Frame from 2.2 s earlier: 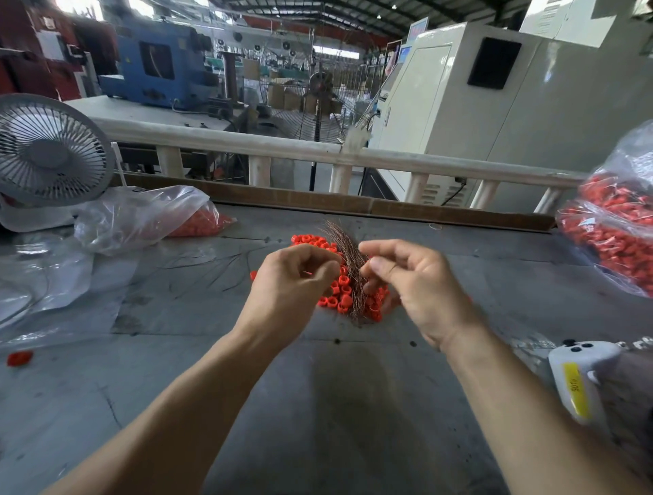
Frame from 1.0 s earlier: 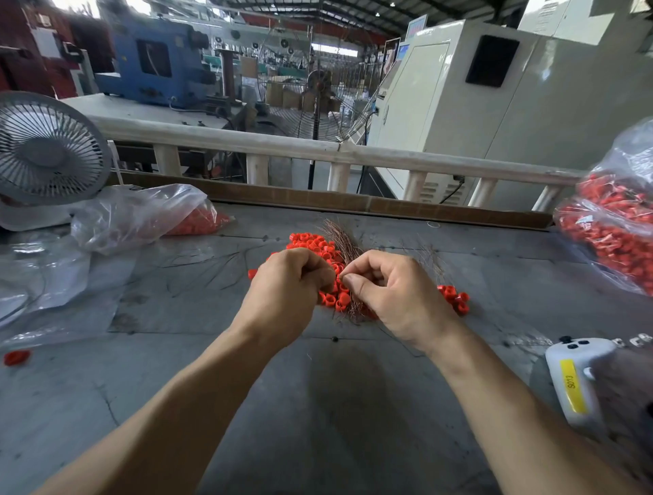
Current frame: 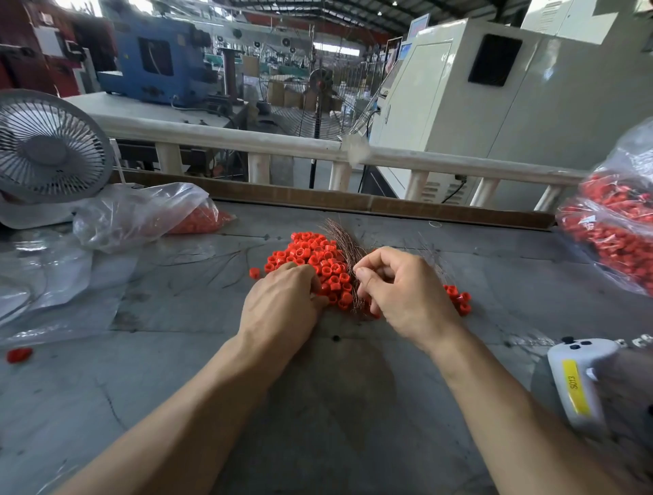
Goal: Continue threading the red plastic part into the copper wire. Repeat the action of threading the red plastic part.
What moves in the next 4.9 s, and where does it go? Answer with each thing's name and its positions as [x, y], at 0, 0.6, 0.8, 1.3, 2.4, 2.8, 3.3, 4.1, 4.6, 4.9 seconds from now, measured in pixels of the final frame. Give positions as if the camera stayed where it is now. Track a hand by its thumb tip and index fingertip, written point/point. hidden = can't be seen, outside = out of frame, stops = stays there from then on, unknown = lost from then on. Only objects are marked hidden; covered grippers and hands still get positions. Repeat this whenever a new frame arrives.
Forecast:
left hand: [330, 296]/[319, 287] [338, 270]/[345, 257] [341, 269]/[349, 252] [337, 265]/[348, 249] [337, 269]/[350, 251] [337, 267]/[349, 250] [336, 259]/[350, 246] [331, 257]/[346, 248] [330, 265]/[345, 251] [332, 264]/[344, 250]
right hand: [360, 268]/[359, 277] [358, 257]/[355, 262] [356, 256]/[354, 261] [354, 256]/[352, 264] [353, 259]/[352, 267] [353, 260]/[351, 267] [355, 258]/[355, 265] stops

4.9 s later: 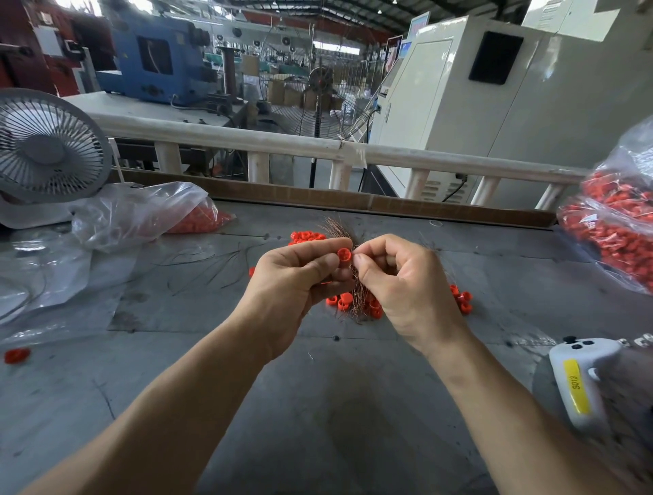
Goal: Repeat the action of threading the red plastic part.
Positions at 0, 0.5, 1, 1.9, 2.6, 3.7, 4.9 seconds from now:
right hand: [356, 256]/[353, 262] [359, 255]/[350, 255] [357, 254]/[355, 255] [355, 256]/[354, 260] [363, 255]/[350, 244] [419, 271]/[407, 266] [362, 258]/[354, 254]

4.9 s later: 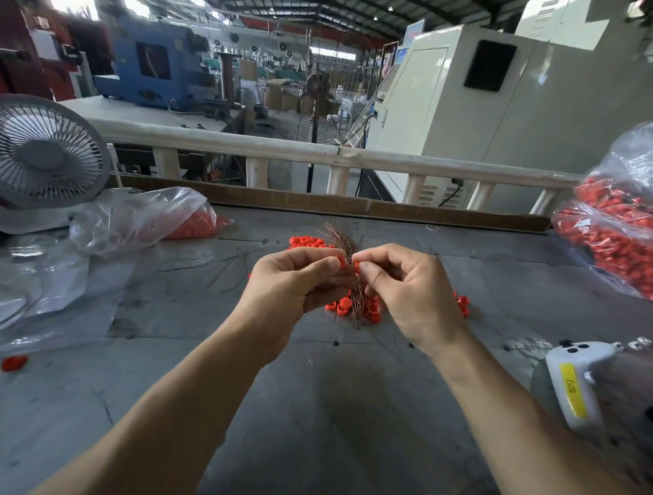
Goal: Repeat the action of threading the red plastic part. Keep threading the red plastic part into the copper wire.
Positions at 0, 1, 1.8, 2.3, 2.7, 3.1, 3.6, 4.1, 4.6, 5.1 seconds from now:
thin copper wire: [346, 264] [348, 261] [352, 267] [349, 268] [349, 269] [352, 277] [336, 258] [316, 271] [436, 276] hidden
red plastic cap: [340, 260] [347, 255] [342, 260] [346, 258] [346, 260] [347, 257] [340, 265] [328, 284] hidden hidden
small red plastic insert: [356, 266] [349, 254] hidden hidden hidden hidden hidden hidden hidden hidden
left hand: [333, 264]/[341, 258] [342, 260]/[351, 251] [334, 259]/[341, 253] [338, 263]/[350, 262] [339, 265]/[350, 269] [335, 255]/[347, 260] [325, 259]/[333, 264] [301, 253]/[316, 270] [315, 271]/[323, 282] [315, 288]/[320, 295]
right hand: [361, 263]/[353, 259] [355, 259]/[353, 255] [338, 270]/[336, 254] [352, 267]/[351, 260] [354, 265]/[353, 258] [354, 257]/[355, 258] [335, 269]/[338, 257] [325, 292]/[320, 277] [444, 280]/[448, 278] [377, 287]/[384, 294]

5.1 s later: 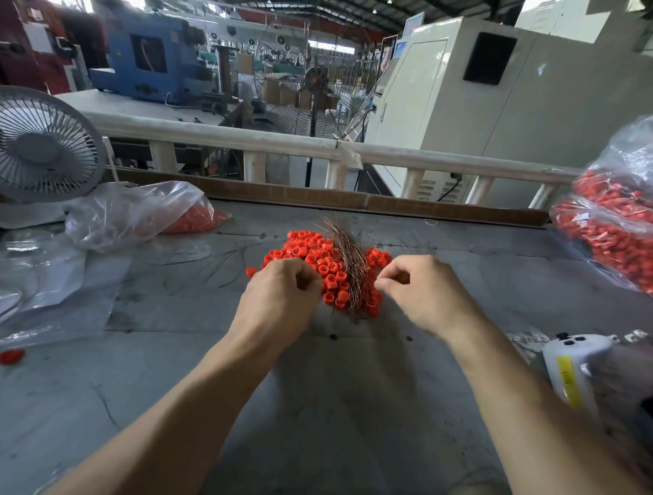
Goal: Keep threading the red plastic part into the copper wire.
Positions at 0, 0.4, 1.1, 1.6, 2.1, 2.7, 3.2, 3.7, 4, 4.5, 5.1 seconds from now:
thin copper wire: hidden hidden hidden hidden [346, 252] [351, 263] [379, 272] [393, 292] [392, 290] [377, 272] [352, 256]
left hand: [313, 282]/[319, 288] [320, 280]/[322, 291] [342, 258]/[343, 280] [313, 265]/[335, 260] [338, 267]/[341, 277] [359, 298]/[354, 319] [366, 312]/[354, 328] [301, 282]/[302, 288] [333, 296]/[333, 289] [328, 270]/[325, 257] [339, 266]/[343, 241]
right hand: [376, 281]/[383, 288] [368, 305]/[384, 316] [366, 252]/[367, 263] [339, 288]/[345, 299] [338, 295]/[347, 306] [350, 246]/[344, 254] [379, 248]/[373, 245] [392, 247]/[383, 248] [388, 245]/[380, 252] [370, 245]/[366, 254] [355, 247]/[351, 256]

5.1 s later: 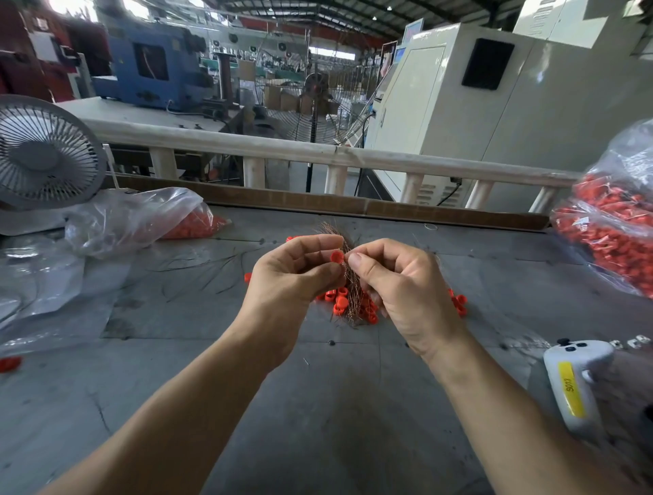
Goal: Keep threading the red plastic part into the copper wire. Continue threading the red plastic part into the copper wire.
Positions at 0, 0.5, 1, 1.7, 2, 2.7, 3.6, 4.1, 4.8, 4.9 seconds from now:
thin copper wire: [349, 262] [350, 260] [351, 260] [350, 258] [346, 262] [334, 256] [336, 257] [340, 261] stops
red plastic cap: [337, 257] [339, 253] [343, 254] [336, 249] [336, 250] [325, 249] [329, 251] [336, 253] [344, 255] [344, 255]
left hand: [336, 272]/[340, 247] [332, 262]/[345, 243] [331, 260]/[343, 246] [326, 256]/[338, 246] [328, 255]/[336, 248] [318, 254]/[325, 251] [322, 255]/[327, 253] [328, 256]/[332, 253] [338, 261]/[343, 254] [338, 261]/[343, 254]
right hand: [352, 253]/[349, 262] [354, 252]/[350, 263] [353, 252]/[349, 262] [362, 260]/[348, 249] [354, 272]/[342, 257] [375, 291]/[384, 302] [359, 260]/[362, 256] [349, 258]/[348, 252] stops

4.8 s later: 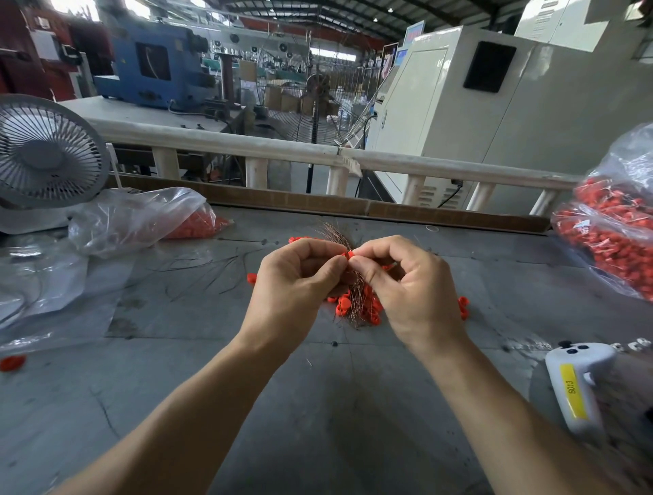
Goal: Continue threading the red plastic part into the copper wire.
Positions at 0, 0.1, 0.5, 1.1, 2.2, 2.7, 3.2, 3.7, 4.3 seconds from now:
thin copper wire: [348, 263] [348, 263] [346, 262] [348, 268] [343, 250] [336, 258] [366, 243] [435, 272] hidden
red plastic cap: [348, 256] [348, 256] [344, 254] [343, 262] [344, 261] [339, 267] [386, 260] hidden hidden
left hand: [342, 262]/[347, 256] [342, 262]/[347, 255] [339, 259]/[344, 254] [334, 263]/[343, 266] [326, 257]/[339, 259] [326, 260]/[331, 263] [316, 268]/[329, 267] [316, 281]/[323, 291] [315, 284]/[323, 286]
right hand: [353, 259]/[355, 257] [353, 259]/[353, 258] [353, 261]/[349, 256] [344, 264]/[346, 260] [339, 263]/[337, 251] [339, 268]/[336, 259] [381, 263]/[384, 257] [442, 284]/[448, 285] [412, 274]/[396, 257]

